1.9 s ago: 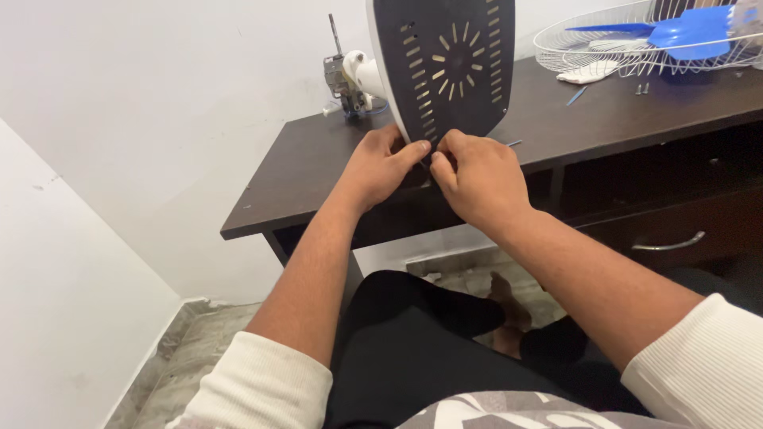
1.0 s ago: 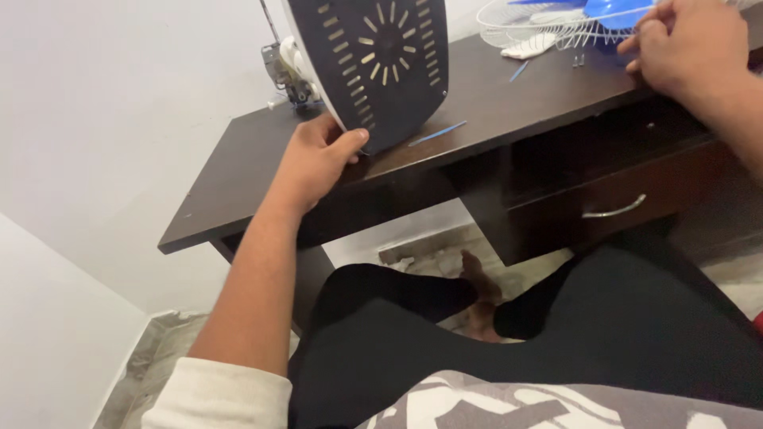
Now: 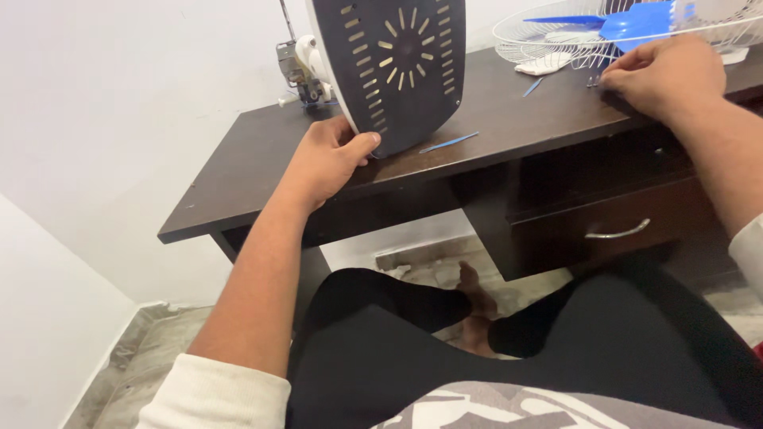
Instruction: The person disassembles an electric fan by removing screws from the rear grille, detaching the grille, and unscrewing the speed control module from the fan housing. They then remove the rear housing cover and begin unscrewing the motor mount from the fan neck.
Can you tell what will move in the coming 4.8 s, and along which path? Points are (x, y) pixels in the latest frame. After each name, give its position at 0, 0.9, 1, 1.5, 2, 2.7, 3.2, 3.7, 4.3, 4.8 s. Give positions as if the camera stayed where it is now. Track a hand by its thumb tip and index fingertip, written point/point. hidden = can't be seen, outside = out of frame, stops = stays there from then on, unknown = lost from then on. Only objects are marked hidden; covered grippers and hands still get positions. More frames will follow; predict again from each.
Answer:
left hand: (375, 136)/(374, 137) (373, 138)/(373, 138) (374, 137)/(375, 137) (375, 136)/(375, 135) (360, 118)/(365, 119) (365, 123)/(368, 117) (364, 127)/(367, 119) stops
right hand: (605, 81)/(615, 78) (604, 87)/(616, 83) (602, 91)/(614, 85) (610, 92)/(609, 101) (454, 153)/(456, 142) (612, 92)/(613, 83) (610, 89)/(614, 86) (613, 86)/(624, 84) (604, 93)/(620, 87) (596, 93)/(610, 87)

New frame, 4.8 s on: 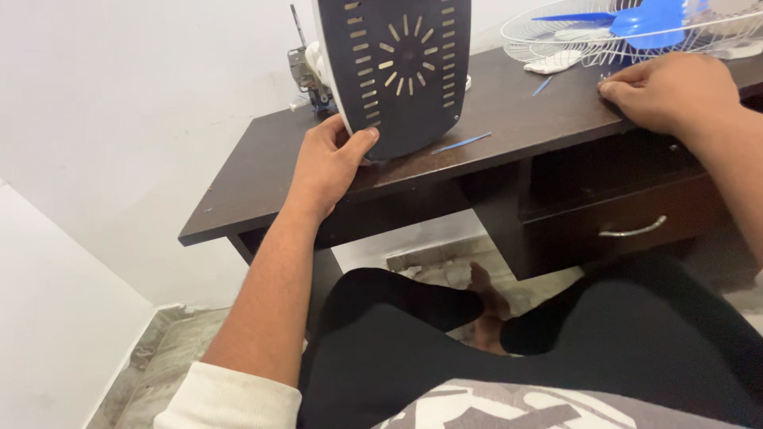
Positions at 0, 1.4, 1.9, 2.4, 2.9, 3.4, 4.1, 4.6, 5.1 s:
white fan body with motor: (321, 62) (324, 58) (330, 52) (340, 48) (323, 54) (321, 72) (318, 74) (320, 64) (320, 64)
black vented cover plate: (401, 60) (403, 50) (412, 56) (423, 81) (419, 87) (422, 77) (422, 82) (425, 78) (426, 77)
thin blue screwdriver: (461, 143) (461, 143) (461, 143) (461, 143) (460, 162) (412, 166) (400, 187) (384, 178) (391, 186)
small silver screw: (457, 117) (457, 117) (457, 117) (457, 117) (457, 117) (457, 117) (457, 117) (373, 169) (373, 168)
left hand: (373, 132)/(375, 125) (362, 116)/(358, 94) (347, 79)/(327, 54) (362, 58)/(354, 30) (360, 55)/outside (375, 109)/(381, 118) (381, 134)/(381, 143) stops
right hand: (607, 93)/(620, 86) (635, 93)/(631, 95) (602, 110)/(602, 104) (458, 174)/(458, 155) (464, 162)/(469, 160) (428, 167)/(420, 168) (407, 186)/(400, 195) stops

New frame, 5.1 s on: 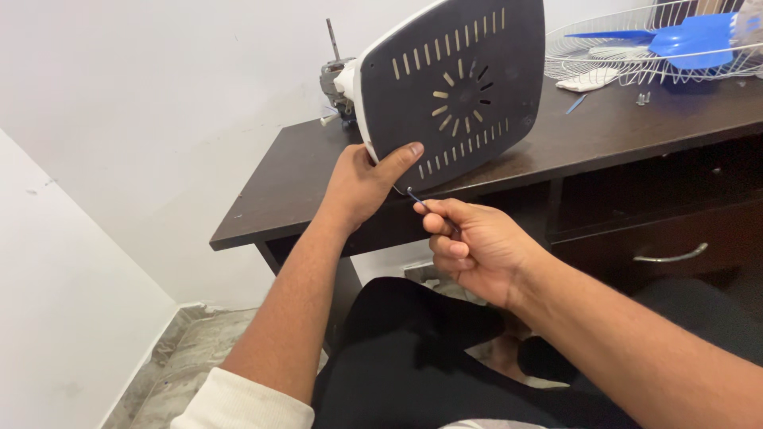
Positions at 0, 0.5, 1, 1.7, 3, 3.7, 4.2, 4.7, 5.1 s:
white fan body with motor: (354, 81) (355, 84) (358, 85) (359, 85) (361, 85) (362, 88) (371, 89) (389, 86) (391, 88)
black vented cover plate: (458, 95) (459, 95) (459, 97) (460, 95) (464, 95) (463, 94) (466, 87) (477, 84) (478, 84)
thin blue screwdriver: (429, 210) (426, 208) (423, 206) (411, 201) (436, 206) (440, 210) (443, 191) (447, 175) (442, 180)
small silver screw: (409, 189) (410, 189) (409, 191) (410, 189) (415, 187) hidden hidden (439, 167) (438, 168)
left hand: (416, 148)/(412, 154) (417, 149)/(412, 155) (417, 153)/(413, 159) (421, 149)/(412, 160) (423, 148)/(417, 151) (424, 148)/(417, 151) (436, 143)/(422, 150) (428, 176)/(434, 147) (432, 176)/(433, 146)
right hand: (435, 201)/(426, 212) (435, 198)/(424, 209) (433, 198)/(425, 204) (420, 198)/(431, 210) (437, 190)/(439, 199) (421, 194)/(432, 201) (440, 182)/(447, 177) (472, 154)/(477, 156) (460, 168)/(468, 169)

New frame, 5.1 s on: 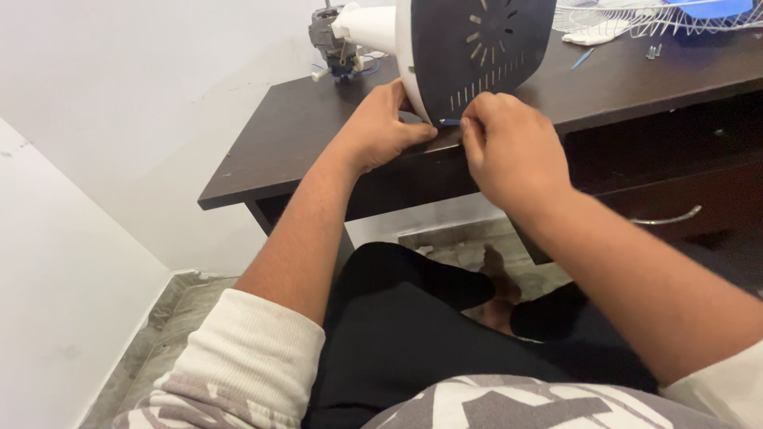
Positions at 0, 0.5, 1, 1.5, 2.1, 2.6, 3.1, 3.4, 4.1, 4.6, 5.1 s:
thin blue screwdriver: (455, 122) (459, 126) (461, 121) (460, 122) (469, 131) hidden hidden hidden (475, 119) stops
left hand: (434, 132)/(435, 101) (436, 128)/(433, 102) (437, 128)/(435, 97) (438, 129)/(434, 98) (439, 131)/(434, 102) (433, 130)/(439, 101) (430, 129)/(438, 103) (430, 130)/(438, 105) (428, 118)/(441, 96) (437, 116)/(441, 101) (440, 112)/(444, 102)
right hand: (465, 121)/(473, 123) (483, 120)/(480, 146) (465, 119)/(475, 122) (467, 126)/(474, 126) (487, 129)/(478, 120) (446, 119)/(462, 116) (449, 126)/(464, 124) (449, 122)/(460, 119) (450, 121)/(460, 118) (451, 123)/(464, 122) (457, 125)/(462, 119)

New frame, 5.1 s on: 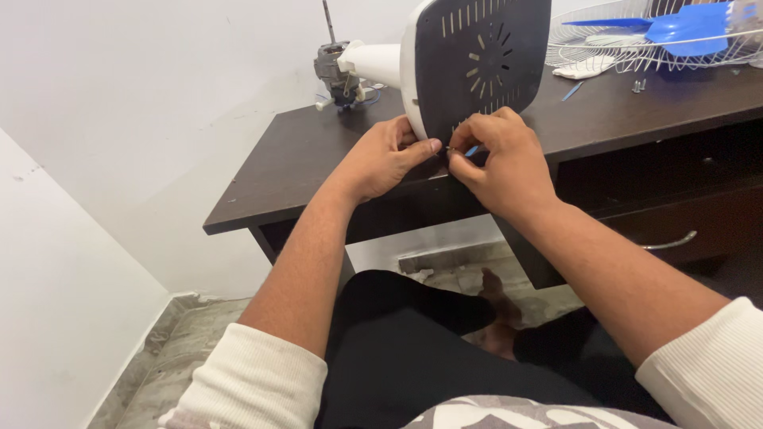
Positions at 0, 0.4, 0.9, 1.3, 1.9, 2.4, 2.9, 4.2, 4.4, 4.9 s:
white fan body with motor: (397, 64) (397, 66) (397, 68) (397, 64) (397, 64) (396, 63) (389, 71) (293, 68) (302, 69) (313, 71)
black vented cover plate: (486, 60) (486, 62) (486, 63) (487, 61) (485, 60) (484, 60) (478, 72) (404, 90) (408, 89) (418, 89)
small silver screw: (447, 148) (518, 128) (590, 108) (638, 94) (648, 93) (646, 93) hidden hidden hidden hidden
left hand: (438, 144)/(442, 134) (440, 145)/(440, 136) (437, 147)/(437, 137) (437, 145)/(436, 136) (436, 145)/(433, 136) (435, 146)/(434, 136) (426, 152)/(420, 123) (298, 142)/(311, 132) (312, 143)/(323, 128) (361, 148)/(327, 126)
right hand: (454, 156)/(459, 150) (518, 120)/(517, 112) (660, 85)/(670, 79) (646, 99)/(664, 93) (657, 95)/(675, 94) (658, 97)/(670, 95) (680, 104)/(671, 98) (507, 92)/(504, 93) (502, 98)/(510, 90) (494, 129)/(515, 92)

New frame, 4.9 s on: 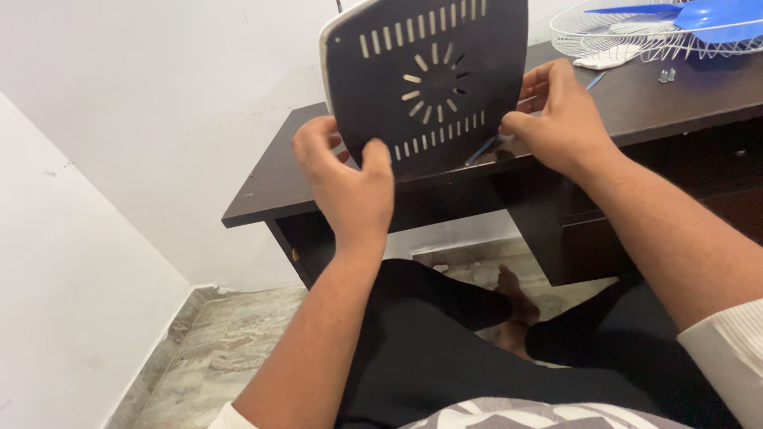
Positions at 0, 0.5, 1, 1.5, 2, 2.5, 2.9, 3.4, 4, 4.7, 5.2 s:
white fan body with motor: (327, 66) (406, 57) (411, 62) (364, 46) (408, 83) (410, 80) (410, 82) (406, 82) (404, 54) (408, 35) (421, 42)
black vented cover plate: (432, 82) (462, 102) (484, 94) (465, 93) (645, 11) (649, 18) (646, 35) (637, 27) stops
left hand: (374, 142)/(340, 120) (391, 149)/(366, 124) (401, 147)/(329, 99) (402, 158)/(320, 112) (391, 169)/(307, 120) (398, 178)/(323, 132) (383, 169)/(301, 127) (355, 168)/(344, 162) (333, 100)/(286, 85) (405, 73)/(364, 40) (421, 82)/(391, 54)
right hand: (508, 123)/(530, 85) (503, 113)/(523, 73) (528, 97)/(527, 82) (524, 92)/(520, 87) (599, 46)/(589, 45) (609, 43)/(600, 47) (618, 49)/(584, 62) (581, 40)/(560, 33) (515, 65)/(498, 50) (502, 83)/(481, 76) (488, 128)/(496, 96)

